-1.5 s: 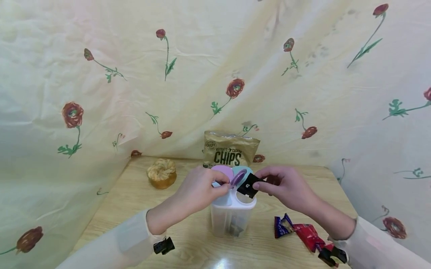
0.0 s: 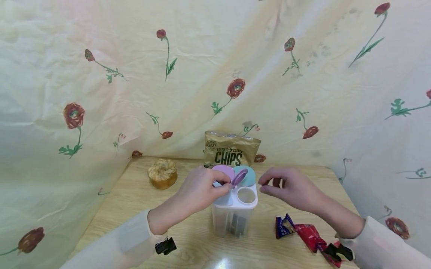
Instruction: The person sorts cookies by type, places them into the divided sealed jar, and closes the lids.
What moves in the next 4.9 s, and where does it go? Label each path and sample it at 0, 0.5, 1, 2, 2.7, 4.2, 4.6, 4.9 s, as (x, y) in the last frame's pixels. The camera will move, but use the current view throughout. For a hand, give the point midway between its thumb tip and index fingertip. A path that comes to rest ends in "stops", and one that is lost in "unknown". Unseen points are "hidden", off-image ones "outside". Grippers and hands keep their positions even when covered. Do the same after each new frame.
left hand: (238, 186) (238, 186) (238, 187) (237, 187) (241, 190) (227, 179) stops
right hand: (268, 188) (309, 192) (335, 211) (304, 200) (264, 176) (262, 196) (257, 199) (253, 200)

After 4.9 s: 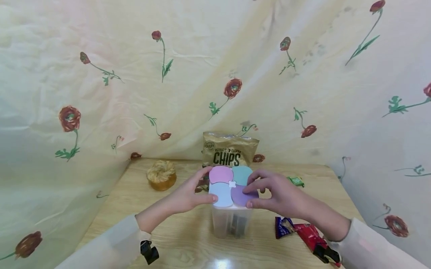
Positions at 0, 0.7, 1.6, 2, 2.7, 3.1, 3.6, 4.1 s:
left hand: (222, 181) (221, 180) (204, 196) (210, 205) (206, 196) (206, 185) (209, 176) (210, 173)
right hand: (251, 200) (256, 200) (267, 170) (263, 174) (269, 179) (274, 185) (275, 195) (274, 197)

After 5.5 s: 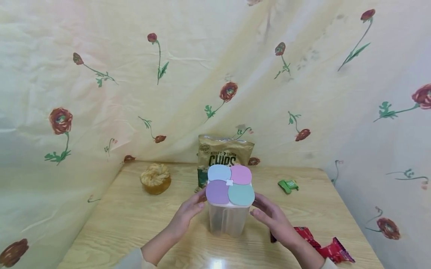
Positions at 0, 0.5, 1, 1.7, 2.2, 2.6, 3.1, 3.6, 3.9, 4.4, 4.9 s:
left hand: (212, 194) (217, 191) (217, 191) (227, 177) (232, 185) (232, 189) (233, 190) (236, 191) stops
right hand: (258, 199) (257, 195) (257, 195) (258, 193) (251, 197) (252, 200) (254, 195) (257, 184) (256, 177) (255, 173) (277, 180)

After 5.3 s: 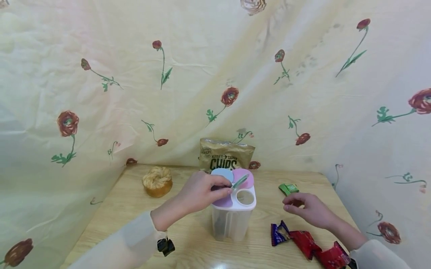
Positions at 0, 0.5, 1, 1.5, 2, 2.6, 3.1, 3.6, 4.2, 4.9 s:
dark blue cookie packet: (280, 233) (280, 233) (280, 232) (276, 220) (274, 186) (248, 192) (247, 194) (244, 195) (240, 197) (237, 229)
right hand: (290, 205) (290, 219) (286, 226) (285, 215) (284, 183) (258, 193) (251, 196) (254, 198) (249, 201) (259, 191)

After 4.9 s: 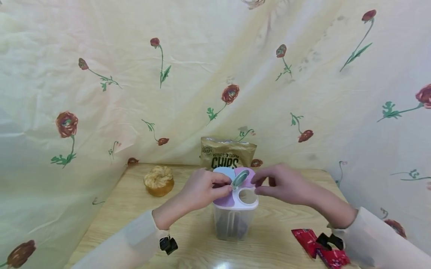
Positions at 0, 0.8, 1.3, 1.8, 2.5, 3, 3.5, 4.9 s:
red cookie packet: (306, 241) (306, 241) (306, 241) (308, 244) (303, 244) (305, 242) (301, 215) (251, 188)
right hand: (261, 191) (316, 218) (319, 231) (314, 236) (309, 236) (309, 234) (307, 209) (262, 189)

